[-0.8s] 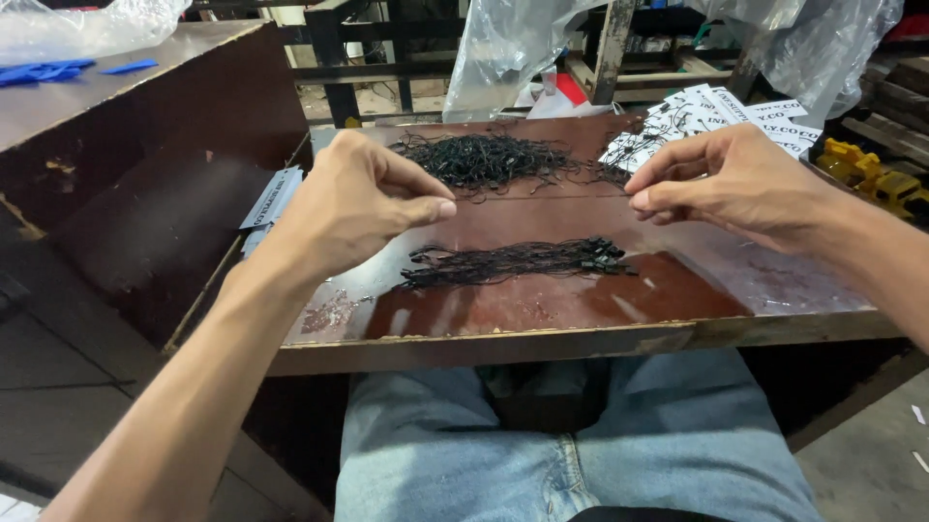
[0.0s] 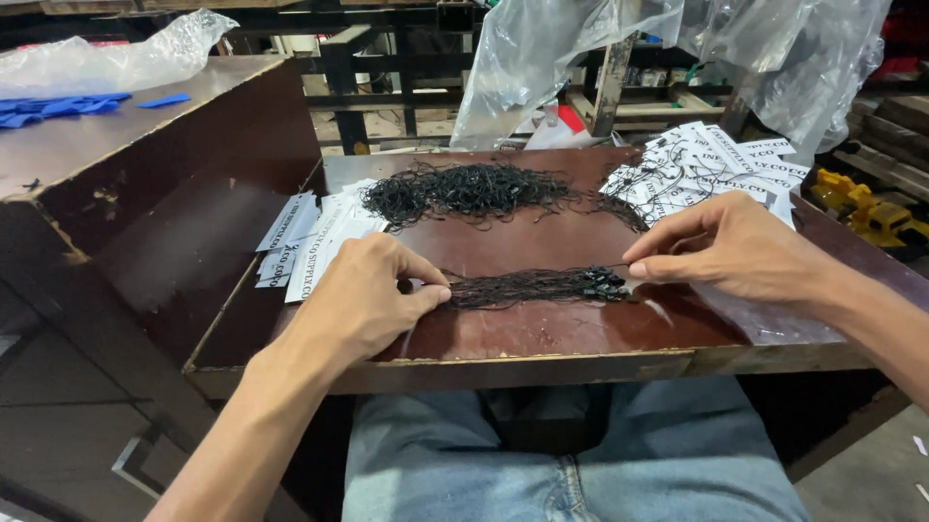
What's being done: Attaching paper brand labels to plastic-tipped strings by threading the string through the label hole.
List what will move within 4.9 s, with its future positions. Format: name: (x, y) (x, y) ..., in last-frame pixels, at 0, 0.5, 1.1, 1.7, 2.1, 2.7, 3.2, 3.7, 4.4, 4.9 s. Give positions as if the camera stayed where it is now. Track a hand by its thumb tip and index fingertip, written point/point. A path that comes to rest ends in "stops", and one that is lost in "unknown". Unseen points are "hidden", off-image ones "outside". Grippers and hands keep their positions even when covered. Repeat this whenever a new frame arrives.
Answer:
black plastic-tipped string: hidden hidden hidden (488, 214) (499, 213) (518, 216) (539, 217) (567, 222) (555, 218) (547, 245)
left hand: (439, 289)/(449, 294) (446, 275)/(449, 282) (437, 259)/(439, 266) (438, 256)/(440, 268) (436, 250)/(440, 260) (435, 241)/(440, 258) (494, 209)/(495, 214) (558, 234)/(563, 237) (474, 220)/(477, 216) (457, 254)/(462, 252)
right hand: (634, 272)/(623, 269) (630, 268)/(620, 264) (531, 217)/(530, 211) (494, 212)/(497, 213) (518, 215)/(518, 220) (561, 226)/(559, 231) (592, 231)/(592, 229) (594, 230)/(591, 236) (635, 233)/(633, 237) (635, 252)/(631, 245)

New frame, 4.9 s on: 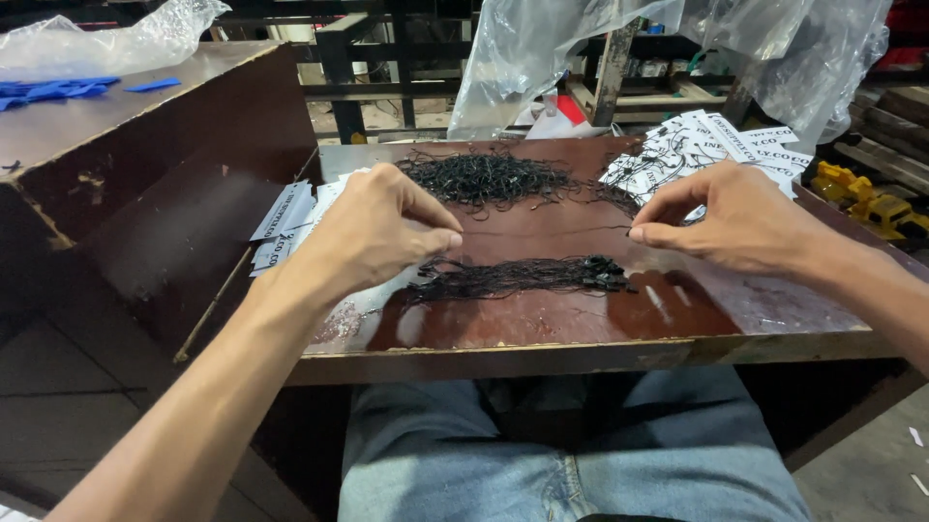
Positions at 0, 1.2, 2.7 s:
left hand: (457, 242)/(462, 240) (441, 246)/(447, 248) (452, 243)/(450, 257)
right hand: (637, 240)/(633, 233) (586, 218)/(583, 217) (571, 185)/(574, 175)

